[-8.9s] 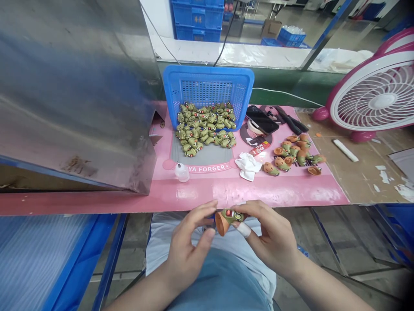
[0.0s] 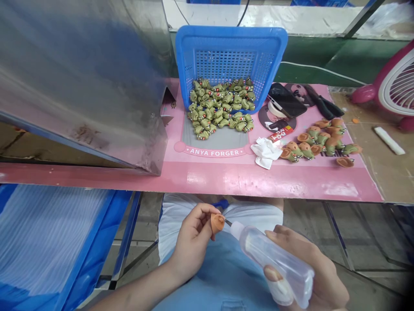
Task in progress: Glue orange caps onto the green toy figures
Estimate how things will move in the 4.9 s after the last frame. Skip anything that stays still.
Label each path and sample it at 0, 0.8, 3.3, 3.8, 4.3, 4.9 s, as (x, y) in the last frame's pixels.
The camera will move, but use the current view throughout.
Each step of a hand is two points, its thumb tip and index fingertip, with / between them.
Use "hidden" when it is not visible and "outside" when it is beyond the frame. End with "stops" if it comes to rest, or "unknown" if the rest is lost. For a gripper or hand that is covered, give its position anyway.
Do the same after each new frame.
clear glue bottle: (272, 260) (271, 268) (208, 151) stops
orange cap: (217, 224) (217, 223) hidden hidden hidden (235, 218)
green toy figure: hidden hidden hidden (243, 118) (256, 155) (252, 222)
right hand: (269, 258)/(270, 241) (263, 263)/(264, 241) (249, 128)/(255, 123) (234, 126)/(239, 120) (259, 162)/(252, 151) (263, 231)/(252, 220)

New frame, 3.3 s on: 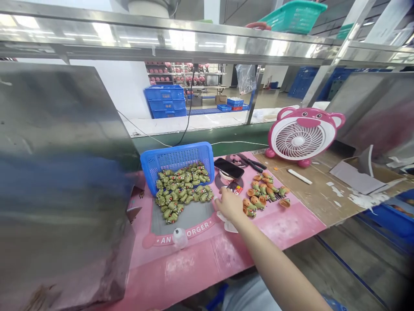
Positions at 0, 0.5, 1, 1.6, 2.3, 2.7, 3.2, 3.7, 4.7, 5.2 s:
green toy figure: hidden (206, 192) (219, 232) outside outside outside outside outside stops
right hand: (213, 200)/(216, 194) (201, 201)/(204, 194) (223, 238)/(215, 229) outside outside outside outside outside outside outside

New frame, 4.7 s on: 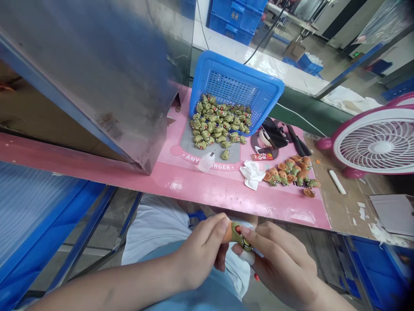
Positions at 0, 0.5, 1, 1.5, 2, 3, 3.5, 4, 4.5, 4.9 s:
orange cap: (228, 232) (228, 233) (226, 228) (233, 228) (229, 226) (224, 222) (224, 224) (227, 227) (228, 234) (228, 234)
green toy figure: (241, 236) (241, 235) (243, 234) (250, 234) (246, 229) (238, 232) (238, 234) (241, 240) (243, 249) (243, 250)
left hand: (229, 217)/(231, 242) (228, 217)/(230, 241) (206, 220)/(224, 214) (217, 241)/(237, 229) (221, 234)/(231, 226) (228, 228)/(231, 212) (230, 234)/(231, 215) (229, 240)/(234, 217) (231, 247)/(239, 225) (230, 248)/(239, 228)
right hand: (244, 245)/(242, 232) (246, 245)/(242, 232) (244, 243)/(246, 230) (246, 244)/(251, 231) (241, 232)/(247, 235) (239, 240)/(241, 237) (238, 244)/(240, 241) (241, 251)/(242, 245) (242, 259)/(240, 246) (242, 261)/(241, 247)

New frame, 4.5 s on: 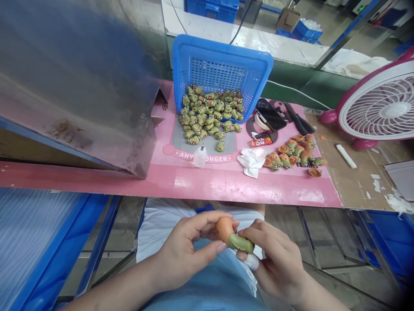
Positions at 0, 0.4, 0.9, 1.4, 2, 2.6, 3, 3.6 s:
orange cap: (224, 229) (224, 230) (221, 221) (222, 220) (221, 219) (222, 217) (227, 217) (219, 222)
green toy figure: (241, 244) (240, 245) (236, 233) (237, 231) (236, 230) (236, 229) (243, 224) (236, 224)
left hand: (228, 243)/(235, 219) (227, 244)/(235, 222) (227, 236)/(232, 215) (229, 233)/(235, 219) (228, 230)/(234, 215) (228, 228)/(233, 216) (222, 225)/(229, 204) (217, 225)/(215, 236)
right hand: (241, 253)/(238, 240) (240, 255)/(238, 241) (237, 243)/(235, 234) (238, 243)/(235, 231) (239, 241)/(234, 230) (239, 240)/(234, 230) (244, 225)/(243, 230) (238, 238)/(242, 216)

